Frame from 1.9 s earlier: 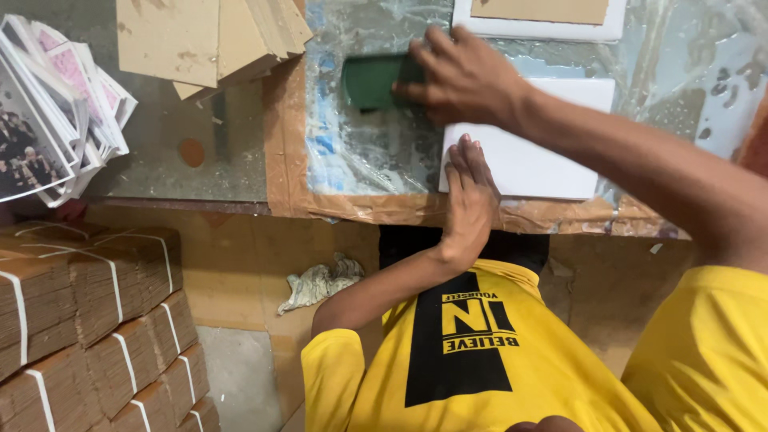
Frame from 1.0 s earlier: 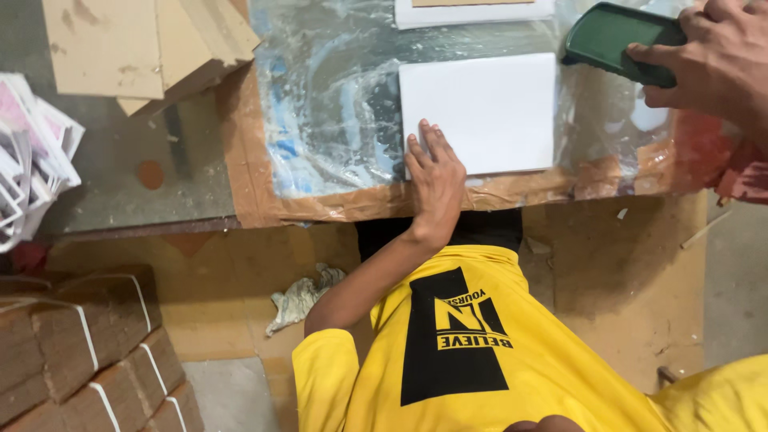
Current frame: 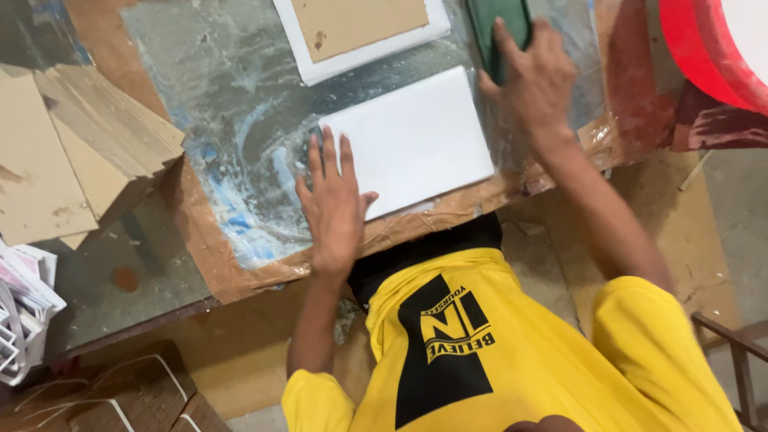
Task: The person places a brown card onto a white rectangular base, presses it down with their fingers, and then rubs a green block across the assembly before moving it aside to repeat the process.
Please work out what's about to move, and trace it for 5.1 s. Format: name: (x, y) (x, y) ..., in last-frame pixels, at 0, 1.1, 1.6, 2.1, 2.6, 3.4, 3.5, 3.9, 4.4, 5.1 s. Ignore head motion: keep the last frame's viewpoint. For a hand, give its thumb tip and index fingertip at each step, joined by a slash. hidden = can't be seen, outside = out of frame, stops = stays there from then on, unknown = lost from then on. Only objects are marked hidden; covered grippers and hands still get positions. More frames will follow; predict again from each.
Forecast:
green brush block: (500, 30) (527, 127) (280, 201) (561, 69) (534, 58) stops
brown card: (34, 158) (34, 158) (34, 158) (66, 196) (407, 162) (411, 156) (415, 158) (409, 153) (400, 158) (400, 158)
left hand: (376, 197)/(343, 139) (490, 184)/(480, 152) (478, 227)/(479, 200) (114, 226)/(68, 206) (387, 216)/(393, 190) (393, 226)/(404, 195) (393, 227)/(405, 196) (375, 197)/(364, 173) (374, 178)/(331, 149) (372, 175)/(325, 148)
right hand: (495, 74)/(508, 27) (515, 142)/(548, 80) (315, 219)/(319, 161) (541, 130)/(551, 101) (474, 170)/(472, 147) (475, 182)/(476, 157) (476, 184)/(476, 159) (443, 175)/(439, 153) (424, 196)/(411, 166) (421, 194)/(409, 162)

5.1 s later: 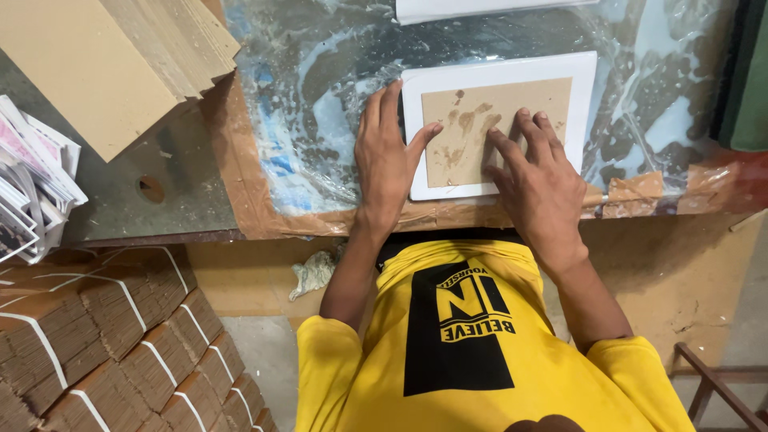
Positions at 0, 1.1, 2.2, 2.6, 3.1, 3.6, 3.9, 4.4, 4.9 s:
green brush block: (746, 78) (746, 78) (746, 78) (746, 78) outside (758, 30) (688, 100) (645, 122) (369, 125)
brown card: (496, 132) (496, 132) (490, 114) outside outside outside hidden hidden hidden
white rectangular sheet: (498, 127) (498, 119) (497, 111) outside outside stops
left hand: (441, 131)/(396, 80) (410, 75)/(405, 69) (440, 142)/(412, 68) outside (430, 110)/(417, 17) (433, 160)/(437, 66) (431, 155)/(424, 63) (445, 154)/(449, 98) (574, 202)/(595, 173)
right hand: (490, 172)/(493, 133) (491, 163)/(492, 125) (524, 154)/(522, 117) (638, 195)/(654, 155) (734, 98)/outside (688, 39)/outside (672, 83)/(744, 22) (617, 135)/(679, 82) (377, 128)/(398, 56)

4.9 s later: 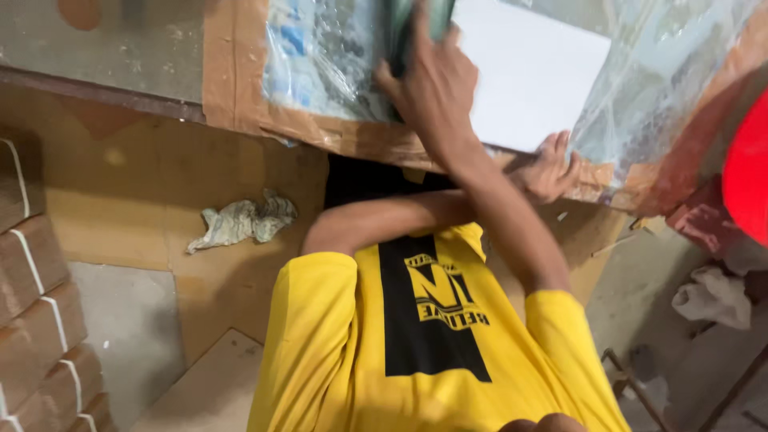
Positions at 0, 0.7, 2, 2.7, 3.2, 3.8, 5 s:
green brush block: (416, 42) (737, 57) stops
brown card: hidden outside (508, 109) (504, 104) stops
white rectangular sheet: (522, 74) (522, 74) (522, 74) (522, 74) (522, 74) (522, 74) (517, 99)
left hand: (542, 187)/(564, 162) outside (452, 151)/(484, 122) (456, 94)/(444, 31) (455, 93)/(439, 42) (462, 86)/(446, 39) (454, 62)/(451, 52)
right hand: (397, 73)/(442, 2) (634, 118)/(666, 93) (557, 153)/(556, 118) (503, 130)/(515, 99) (502, 130)/(509, 98) (503, 130)/(510, 98) (508, 129)/(519, 96)

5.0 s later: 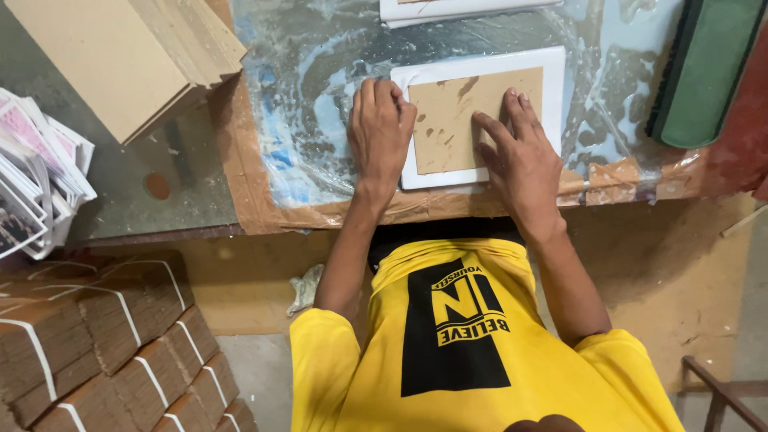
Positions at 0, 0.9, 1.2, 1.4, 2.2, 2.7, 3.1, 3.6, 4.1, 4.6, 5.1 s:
green brush block: (703, 67) (703, 67) (703, 67) (703, 67) outside (654, 58) (556, 108) (565, 104) (456, 124) (661, 1) (675, 51)
brown card: (475, 121) outside outside outside outside stops
brown card: (98, 58) (98, 58) (98, 58) (98, 58) (98, 58) (98, 58) (98, 58) (98, 58) (98, 58) (98, 58) (39, 36)
white rectangular sheet: (478, 119) outside outside outside outside stops
left hand: (403, 100)/(394, 95) (402, 3)/outside outside outside (408, 144)/(398, 62) (401, 141)/(389, 59) (397, 145)/(384, 62) (371, 133)/(369, 65) (553, 151)/(569, 136) (248, 115)/(187, 104) (179, 53)/(141, 23)
right hand: (480, 150)/(478, 116) (535, 134)/(538, 104) (547, 131)/(549, 105) (575, 122)/(580, 93) outside (619, 77)/(684, 21) (515, 132)/(572, 63) (533, 124)/(582, 61) (420, 152)/(484, 81) (601, 64)/(662, 2) (538, 142)/(546, 116)

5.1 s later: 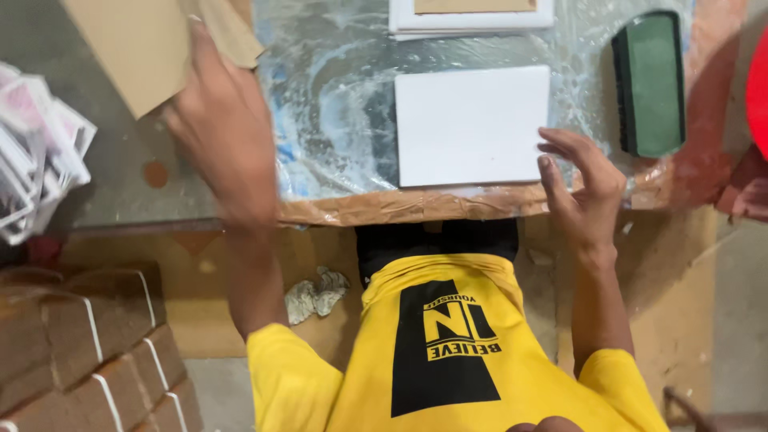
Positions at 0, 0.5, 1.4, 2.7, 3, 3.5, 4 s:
brown card: (130, 42) (478, 132) (487, 133) (162, 12) stops
left hand: (242, 64)/(217, 38) (427, 185)/(448, 160) (429, 187)/(454, 164) (392, 115)/(370, 88) (409, 117)/(386, 90) (411, 113)/(397, 98) (412, 115)/(393, 88)
right hand: (543, 153)/(550, 131) (528, 152)/(538, 121) (534, 156)/(539, 125) (466, 153)/(467, 118) stops

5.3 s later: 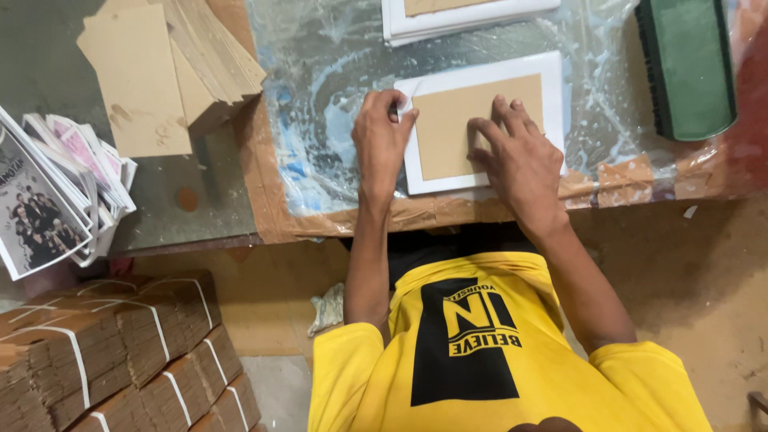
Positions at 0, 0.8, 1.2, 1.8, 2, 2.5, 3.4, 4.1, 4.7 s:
brown card: (479, 127) (482, 113) outside outside outside outside (484, 119) stops
white rectangular sheet: (480, 124) (485, 112) outside outside outside outside (484, 116) (483, 124) (488, 120)
left hand: (416, 109)/(402, 94) (441, 143)/(409, 73) outside outside outside outside (440, 152)/(406, 108) (433, 152)/(401, 122) (423, 161)/(410, 128)
right hand: (473, 153)/(476, 123) (490, 138)/(491, 106) (599, 140)/(611, 108) (609, 141)/(618, 108) (605, 133)/(613, 98) (586, 140)/(593, 109) (572, 161)/(568, 144) (510, 156)/(510, 129) (510, 155)/(509, 127)

